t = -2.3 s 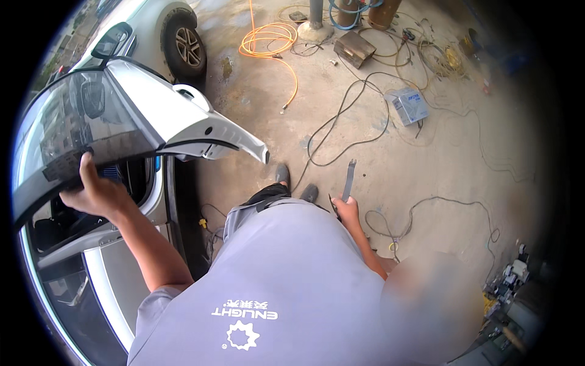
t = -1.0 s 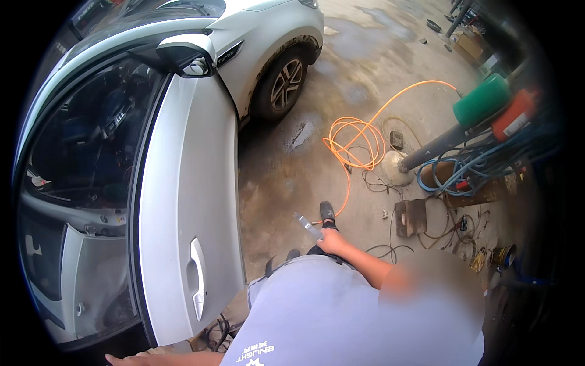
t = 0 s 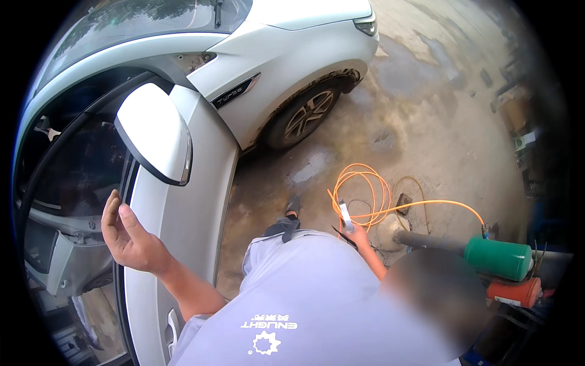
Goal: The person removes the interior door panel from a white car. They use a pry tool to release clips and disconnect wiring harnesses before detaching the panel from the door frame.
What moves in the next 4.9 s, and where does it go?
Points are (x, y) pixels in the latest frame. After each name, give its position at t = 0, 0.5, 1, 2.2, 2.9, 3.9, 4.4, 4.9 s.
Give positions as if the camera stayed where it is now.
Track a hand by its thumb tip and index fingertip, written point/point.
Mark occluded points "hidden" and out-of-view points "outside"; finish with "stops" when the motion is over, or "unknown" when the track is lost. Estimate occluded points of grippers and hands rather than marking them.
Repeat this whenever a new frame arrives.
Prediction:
metal pry tool: (346, 218) (382, 203) (419, 165) (439, 99) (447, 95) (381, 1) outside outside
left hand: (122, 210)/(117, 199) (253, 109)/(242, 101) (261, 94)/(238, 90) outside (406, 13)/(402, 13) outside outside outside
right hand: (345, 232)/(347, 230) (378, 212)/(380, 214) (414, 171)/(416, 173) (434, 102)/(436, 104) (440, 97)/(441, 98) (391, 8)/(392, 8) outside outside

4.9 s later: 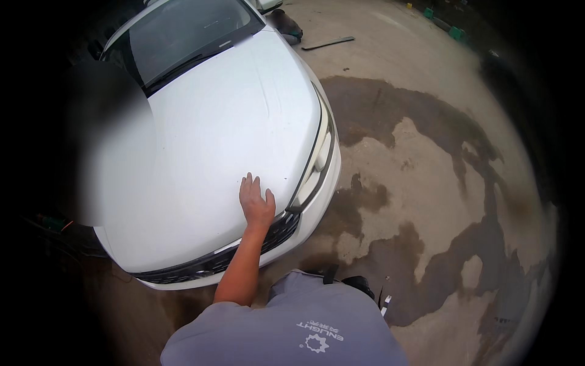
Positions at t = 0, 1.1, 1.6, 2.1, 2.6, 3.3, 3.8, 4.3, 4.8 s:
metal pry tool: (386, 306) (437, 158) (410, 124) (392, 73) (369, 47) (352, 29) (343, 16) (329, 15) (324, 12)
left hand: (265, 192)/(256, 180) (362, 139)/(353, 142) (350, 92)/(348, 95) (338, 53)/(336, 56) (321, 60)/(318, 63) (283, 18)/(281, 20) (260, 8)/(255, 9) (250, 10)/(249, 15) (253, 6)/(252, 11)
right hand: (376, 312)/(377, 312) (432, 164)/(435, 164) (409, 127)/(411, 131) (392, 76)/(393, 77) (369, 48)/(371, 50) (352, 30)/(353, 31) (343, 18)/(344, 17) (331, 16)/(332, 16) (327, 13)/(328, 12)

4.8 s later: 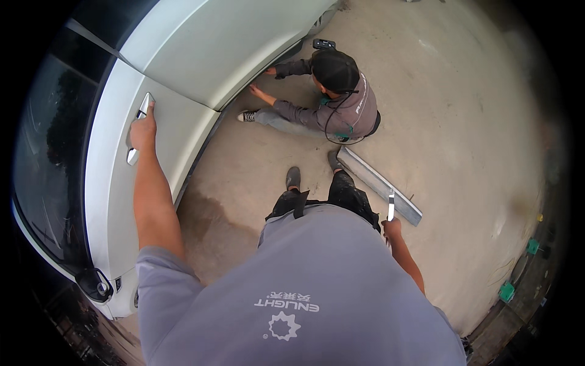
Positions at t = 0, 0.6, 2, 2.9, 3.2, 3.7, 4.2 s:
metal pry tool: (390, 210) (400, 176) (359, 161) (223, 161) (150, 179) (93, 198) (67, 211)
white driver's car door: (114, 183) (146, 220) (194, 299) (176, 298) (176, 298) (176, 298) (149, 282)
left hand: (155, 103)/(144, 126) (220, 223)/(197, 226) (241, 351)/(236, 352) (272, 289)/(276, 291) (259, 239)/(265, 243) (121, 238)/(121, 250) (91, 243)/(95, 259)
right hand: (383, 223)/(385, 224) (403, 185)/(402, 185) (364, 171)/(365, 169) (235, 165)/(237, 161) (156, 190)/(158, 186) (99, 208)/(100, 202) (71, 221)/(70, 218)

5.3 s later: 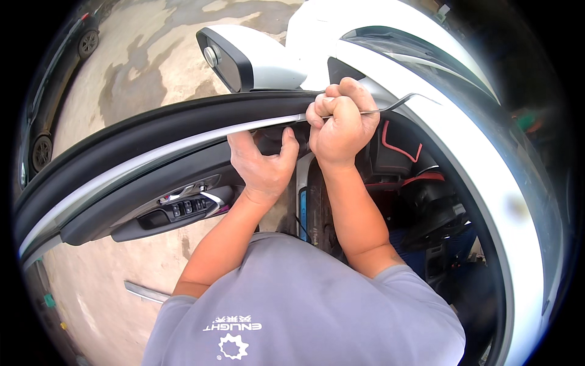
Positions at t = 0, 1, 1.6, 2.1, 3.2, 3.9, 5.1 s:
metal pry tool: (364, 113) (355, 97) (365, 94) (409, 157) (349, 177) (347, 215) (329, 235)
white driver's car door: (165, 178) (171, 175) (176, 174) (182, 168) stops
black triangular trim cover with orange clips: (272, 141) (271, 140) (269, 145) (306, 164) (311, 181) (304, 180) (303, 185)
left hand: (289, 133)/(257, 109) (287, 134)/(254, 113) (287, 140)/(264, 120) (310, 198)/(298, 194) (286, 172)/(279, 162) (283, 148)/(323, 173) (295, 143)/(322, 166)
right hand: (332, 102)/(344, 112) (339, 92)/(354, 99) (327, 95)/(343, 101) (383, 142)/(389, 156) (325, 179)/(320, 179) (348, 195)/(334, 204) (328, 196)/(327, 217)

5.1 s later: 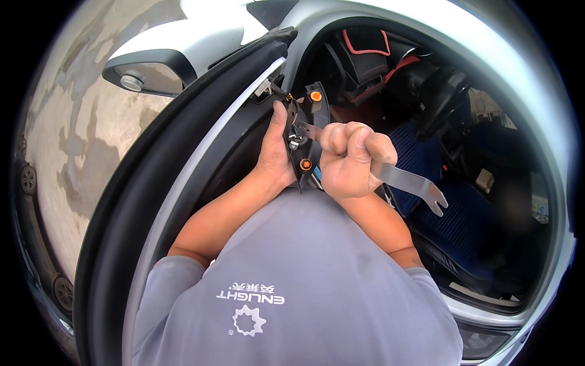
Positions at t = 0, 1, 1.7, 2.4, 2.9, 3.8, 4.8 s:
metal pry tool: (377, 168) (387, 193) (331, 142) (335, 131) (358, 142) (483, 158) (324, 248)
black triangular trim cover with orange clips: (306, 135) (301, 149) (301, 147) (304, 142) (332, 159) (474, 143) hidden
left hand: (274, 100)/(312, 105) (276, 119)/(306, 117) (290, 127)/(310, 128) (291, 130)/(310, 129) (319, 146)/(338, 143) (337, 193)/(334, 192) (267, 201)/(264, 194)
right hand: (354, 131)/(362, 151) (379, 158)/(379, 179) (307, 136)/(306, 147) (311, 128)/(316, 134) (341, 150)/(340, 154) (479, 150)/(476, 159) (317, 251)/(315, 251)

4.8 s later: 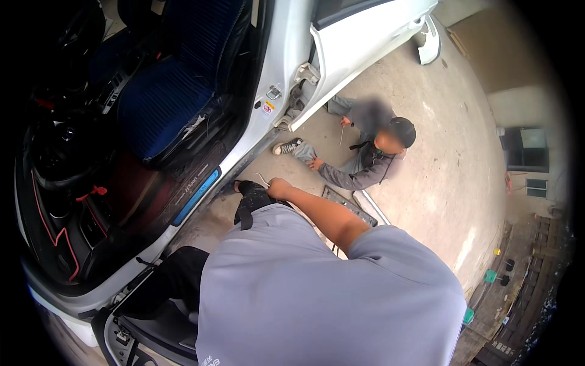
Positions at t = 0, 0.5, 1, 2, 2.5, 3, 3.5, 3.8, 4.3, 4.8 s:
metal pry tool: (266, 183) (322, 207) (356, 211) (367, 256) (366, 257) (394, 232) (408, 212) (379, 251) (392, 239) (403, 235)
white driver's car door: (155, 325) (155, 325) (219, 347) (234, 331) stops
left hand: (219, 264)/(217, 264) (231, 279)/(223, 278) (267, 304)/(257, 303) (253, 314)/(242, 313) (250, 312)/(239, 312) (254, 308)/(243, 309) (261, 309)/(251, 308) stops
right hand: (268, 192)/(272, 191) (322, 216)/(325, 218) (357, 214)/(358, 213) (369, 260)/(371, 259) (367, 261)/(369, 260) (389, 234)/(390, 237) (405, 215)/(404, 217) (380, 255)/(380, 256) (388, 239)/(388, 241) (398, 233)/(399, 235)

